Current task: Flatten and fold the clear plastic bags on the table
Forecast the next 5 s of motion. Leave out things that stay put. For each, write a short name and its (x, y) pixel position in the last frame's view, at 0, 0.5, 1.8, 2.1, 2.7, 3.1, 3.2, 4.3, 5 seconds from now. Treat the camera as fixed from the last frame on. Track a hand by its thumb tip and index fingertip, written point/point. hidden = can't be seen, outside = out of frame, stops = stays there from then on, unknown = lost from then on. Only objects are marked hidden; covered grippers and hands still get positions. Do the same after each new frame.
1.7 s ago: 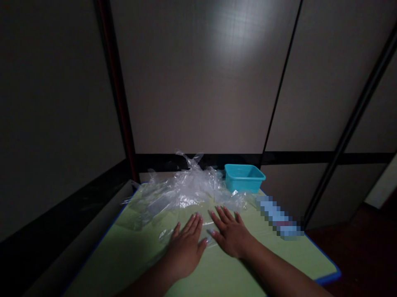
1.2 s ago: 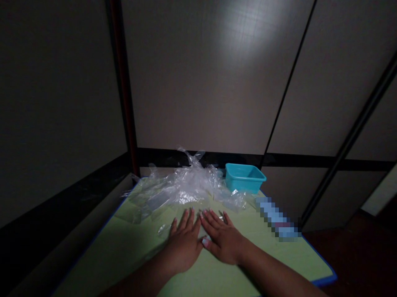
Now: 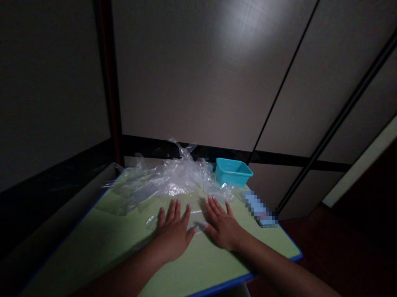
left hand: (194, 227)/(189, 206) (194, 228)/(191, 206) (176, 195)/(175, 178) (180, 201)/(180, 183) (204, 228)/(194, 210) (193, 230)/(185, 214) (188, 231)/(182, 214) (203, 235)/(193, 214) (167, 232)/(155, 216)
right hand: (203, 226)/(205, 202) (207, 222)/(209, 203) (187, 216)/(189, 194) (184, 219)/(185, 200) (191, 214)/(189, 197) (187, 215)/(189, 197) (186, 215)/(188, 197) (191, 213)/(190, 197) (191, 214)/(190, 197)

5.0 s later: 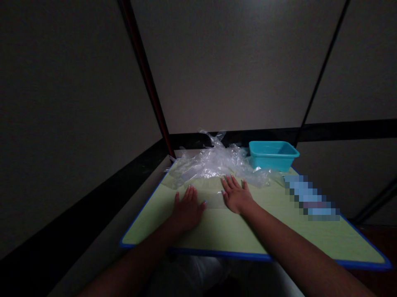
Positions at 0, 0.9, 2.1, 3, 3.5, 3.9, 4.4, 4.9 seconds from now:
clear plastic bag: (214, 199) (214, 199) (214, 199) (214, 199) (214, 199) (214, 199) (230, 197) (229, 198)
left hand: (204, 202)/(196, 191) (228, 207)/(226, 188) (226, 202)/(229, 181) (226, 200)/(226, 181) (227, 203)/(226, 186) (227, 205)/(230, 188) (225, 202)/(227, 184) (226, 205)/(226, 185)
right hand: (223, 191)/(223, 178) (223, 186)/(224, 176) (234, 187)/(237, 173) (232, 188)/(236, 173) (232, 189)/(235, 172) (233, 185)/(234, 174) (237, 190)/(240, 188) (239, 190)/(244, 191)

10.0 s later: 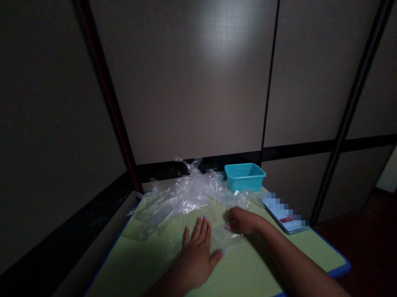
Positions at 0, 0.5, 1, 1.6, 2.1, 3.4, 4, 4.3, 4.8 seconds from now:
left hand: (220, 252)/(211, 225) (222, 253)/(212, 225) (217, 240)/(216, 217) (222, 257)/(214, 227) (215, 246)/(210, 219) (211, 241)/(208, 245) (210, 238)/(206, 243) (211, 237)/(206, 242) (212, 241)/(207, 242)

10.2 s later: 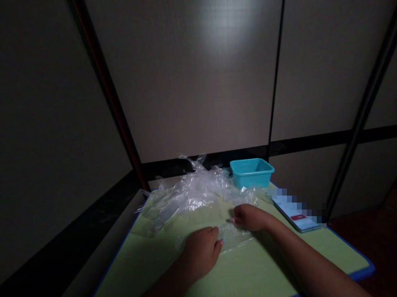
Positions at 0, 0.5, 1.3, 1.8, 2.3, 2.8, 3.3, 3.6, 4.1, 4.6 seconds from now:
clear plastic bag: (225, 237) (226, 235) (224, 234) (224, 232) stops
left hand: (219, 242)/(217, 244) (221, 240)/(219, 238) (224, 249)/(225, 240) (226, 252)/(229, 239) (225, 255)/(229, 240) (224, 255)/(228, 243) (225, 255)/(228, 243) (226, 249)/(230, 242) (224, 242)/(225, 242) (223, 244)/(225, 243)
right hand: (233, 221)/(237, 222) (236, 219)/(239, 220) (236, 212)/(238, 216) (236, 210)/(239, 213) stops

